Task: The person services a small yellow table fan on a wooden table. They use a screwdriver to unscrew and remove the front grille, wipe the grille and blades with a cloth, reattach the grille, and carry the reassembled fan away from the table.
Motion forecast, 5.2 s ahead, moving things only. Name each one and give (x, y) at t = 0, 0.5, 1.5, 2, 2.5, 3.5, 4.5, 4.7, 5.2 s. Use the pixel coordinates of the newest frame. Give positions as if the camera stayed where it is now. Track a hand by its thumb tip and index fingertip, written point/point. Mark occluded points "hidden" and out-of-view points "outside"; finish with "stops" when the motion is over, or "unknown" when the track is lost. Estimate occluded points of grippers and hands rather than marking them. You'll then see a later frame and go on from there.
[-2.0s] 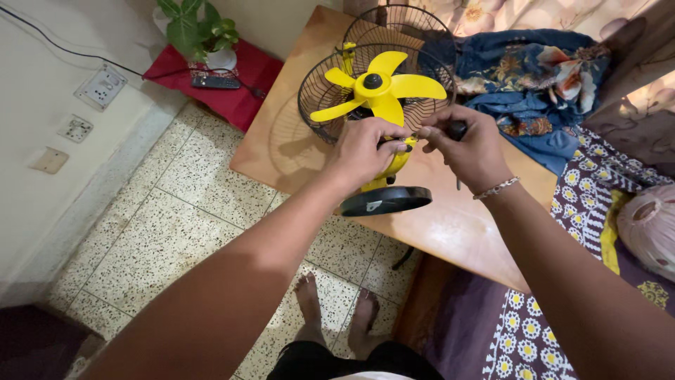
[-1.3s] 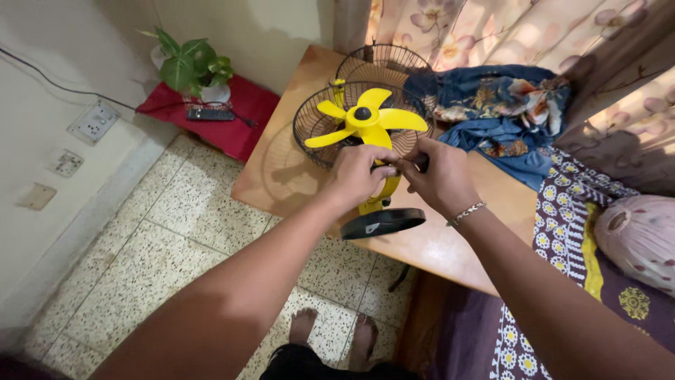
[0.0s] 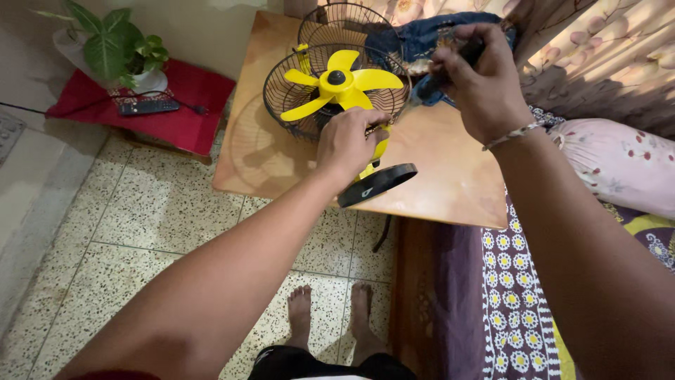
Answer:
black-handled screwdriver: (438, 80) (425, 76) (403, 74) (395, 88) (400, 79) (398, 75) (405, 76) (403, 77) (399, 76)
right hand: (447, 55)/(458, 36) (427, 55)/(442, 32) (387, 51)/(399, 16) (378, 56)/(411, 60) (404, 56)/(388, 49) (404, 37)/(408, 33) (419, 46)/(405, 40) (396, 44)/(414, 44) (410, 51)/(398, 40)

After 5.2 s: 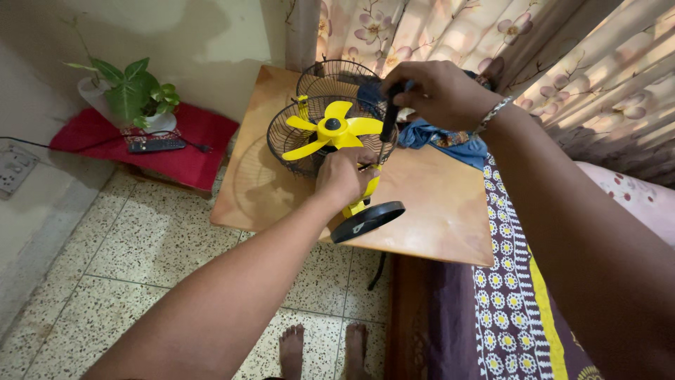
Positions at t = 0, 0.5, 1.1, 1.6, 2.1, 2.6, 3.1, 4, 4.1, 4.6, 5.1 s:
yellow table fan: (340, 151) (339, 151) (340, 152) (341, 150) (346, 150) (353, 147) (354, 145) (340, 142) stops
black-handled screwdriver: (390, 120) (392, 126) (397, 127) (401, 122) (404, 127) (418, 123) (403, 123) (393, 123) (390, 124) stops
left hand: (377, 172)/(374, 160) (378, 173)/(375, 161) (379, 174)/(375, 162) (379, 172)/(376, 160) (384, 171)/(382, 159) (391, 168)/(386, 156) (389, 167)/(383, 156) (375, 166)/(369, 155) stops
right hand: (400, 99)/(389, 89) (380, 99)/(400, 98) (381, 100)/(410, 101) (414, 109)/(400, 102) (401, 89)/(433, 108) (429, 93)/(428, 94) (400, 110)/(401, 94) (392, 108)/(392, 84) (388, 111)/(392, 88) (374, 99)/(391, 87) (381, 112)/(385, 101)

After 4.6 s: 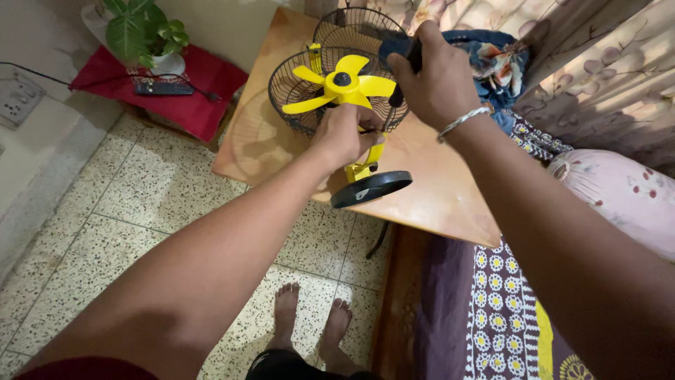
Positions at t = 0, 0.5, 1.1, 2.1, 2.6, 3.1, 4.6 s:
yellow table fan: (347, 109) (349, 109) (362, 111) (314, 133) (282, 151) (287, 154) (310, 78)
black wire front grille: (361, 36) (361, 36) (361, 36) (361, 36) (361, 36) (327, 63) outside
black-handled screwdriver: (401, 89) (402, 90) (522, 54) (438, 107) (403, 129) stops
left hand: (382, 139)/(377, 126) (383, 142)/(380, 129) (379, 150)/(376, 137) (329, 202)/(330, 181) (217, 185)/(193, 210) (206, 194)/(246, 184) (254, 105)/(277, 105)
right hand: (392, 58)/(415, 45) (399, 75)/(405, 62) (489, 59)/(502, 58) (367, 131)/(370, 129) (315, 136)/(316, 136) (356, 128)/(362, 113) (351, 175)/(349, 163)

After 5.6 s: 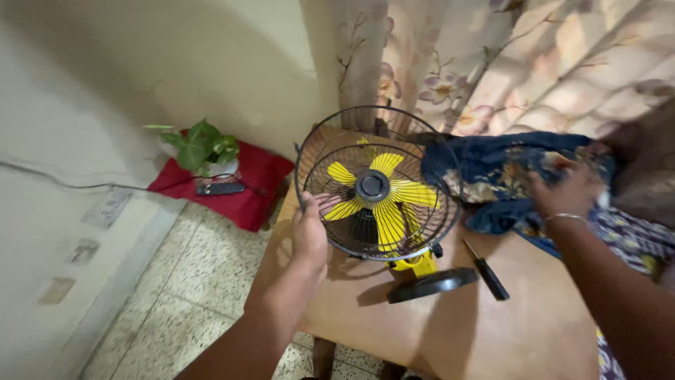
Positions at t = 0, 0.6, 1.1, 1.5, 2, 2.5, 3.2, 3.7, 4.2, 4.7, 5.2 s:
black wire front grille: (377, 183) (384, 158) (423, 122) (434, 127) (442, 99) (432, 120) (434, 122) (452, 169) (422, 123) (468, 127) (435, 114)
blue floral cloth: (522, 179) (545, 178) (498, 167) (510, 174) (515, 170) (489, 196) (499, 208) (526, 229) (470, 256) (480, 253) (475, 258)
left hand: (305, 192)/(329, 194) (320, 163)/(337, 162) (359, 131)/(393, 126) (358, 134)/(402, 136) (372, 115)/(402, 103) (366, 125)/(396, 120) (365, 132)/(398, 125) (410, 154)/(423, 139) (359, 127)/(371, 111) (413, 130)/(430, 113) (375, 109)/(385, 96)
right hand: (526, 173)/(568, 158) (663, 94)/(623, 99) (421, 143)/(411, 98) (438, 133)/(435, 85) (423, 165)/(428, 148) (482, 139)/(472, 125) (405, 195)/(406, 172) (446, 110)/(443, 90) (464, 162)/(450, 138) (482, 129)/(479, 108) (431, 196)/(424, 177)

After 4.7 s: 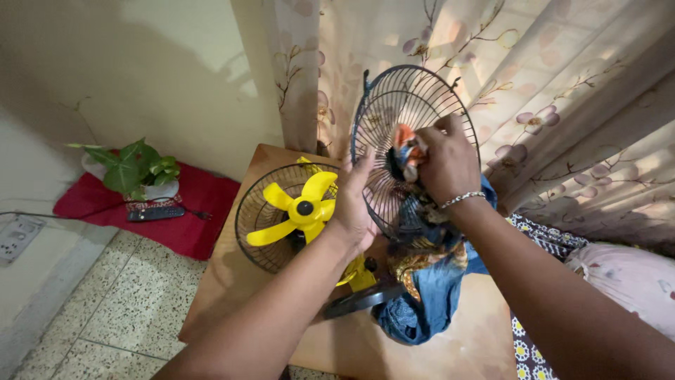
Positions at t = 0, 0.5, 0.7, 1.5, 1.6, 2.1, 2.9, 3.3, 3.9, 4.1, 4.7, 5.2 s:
black wire front grille: (411, 148) (384, 137) (378, 135) (441, 143) (448, 139) (407, 45) (409, 105) (377, 98) (300, 125) (292, 142) (281, 174) (302, 195)
blue floral cloth: (427, 253) (424, 253) (421, 256) (465, 222) (470, 214) (449, 167) (458, 200) (457, 200) (463, 218) (464, 221) (433, 220) (457, 205)
left hand: (368, 150)/(380, 136) (335, 131)/(342, 122) (322, 130)/(329, 120) (391, 123)/(373, 90) (415, 145)/(406, 125) (384, 103)/(413, 105) (318, 96)/(360, 107) (323, 95)/(361, 81) (219, 136)/(255, 120) (210, 153)/(246, 137) (195, 191)/(234, 173) (218, 218)/(242, 204)
right hand: (421, 151)/(418, 133) (385, 208)/(377, 192) (425, 203)/(418, 193) (526, 113)/(515, 90) (544, 93)/(537, 71) (404, 183)/(396, 138) (502, 69)/(484, 71) (432, 159)/(433, 143) unknown

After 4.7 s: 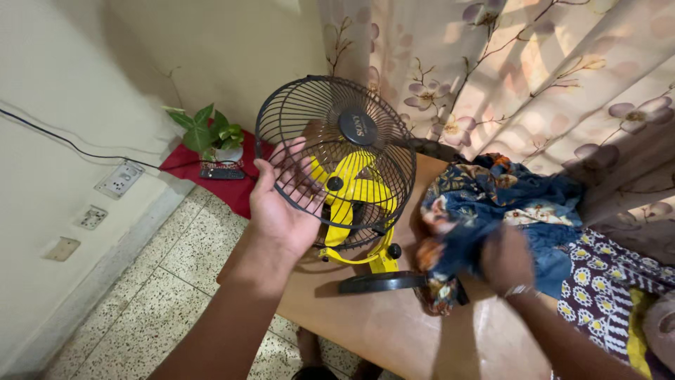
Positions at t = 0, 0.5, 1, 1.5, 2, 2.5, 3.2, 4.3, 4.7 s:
yellow table fan: (348, 211) (348, 211) (348, 211) (396, 213) (423, 209) (440, 193) (443, 207) (413, 223) (408, 223)
black wire front grille: (336, 151) (356, 175) (419, 189) (646, 231) (575, 201) (511, 194) (476, 188) (446, 209) (440, 207)
blue floral cloth: (496, 222) (525, 208) (522, 200) stops
left hand: (257, 157)/(293, 145) (277, 186)/(299, 176) (327, 190)/(339, 188) (362, 206)/(380, 216) (385, 196)/(393, 194) (414, 187)/(421, 185) (403, 178)/(409, 166) (380, 190)/(381, 183) (384, 166)/(391, 183)
right hand: (491, 246)/(502, 236) (504, 177)/(509, 173) (525, 191)/(511, 190) outside outside/(625, 326) (584, 286)/(563, 282) (553, 230)/(561, 233) (523, 247)/(533, 266) (503, 227)/(483, 221)

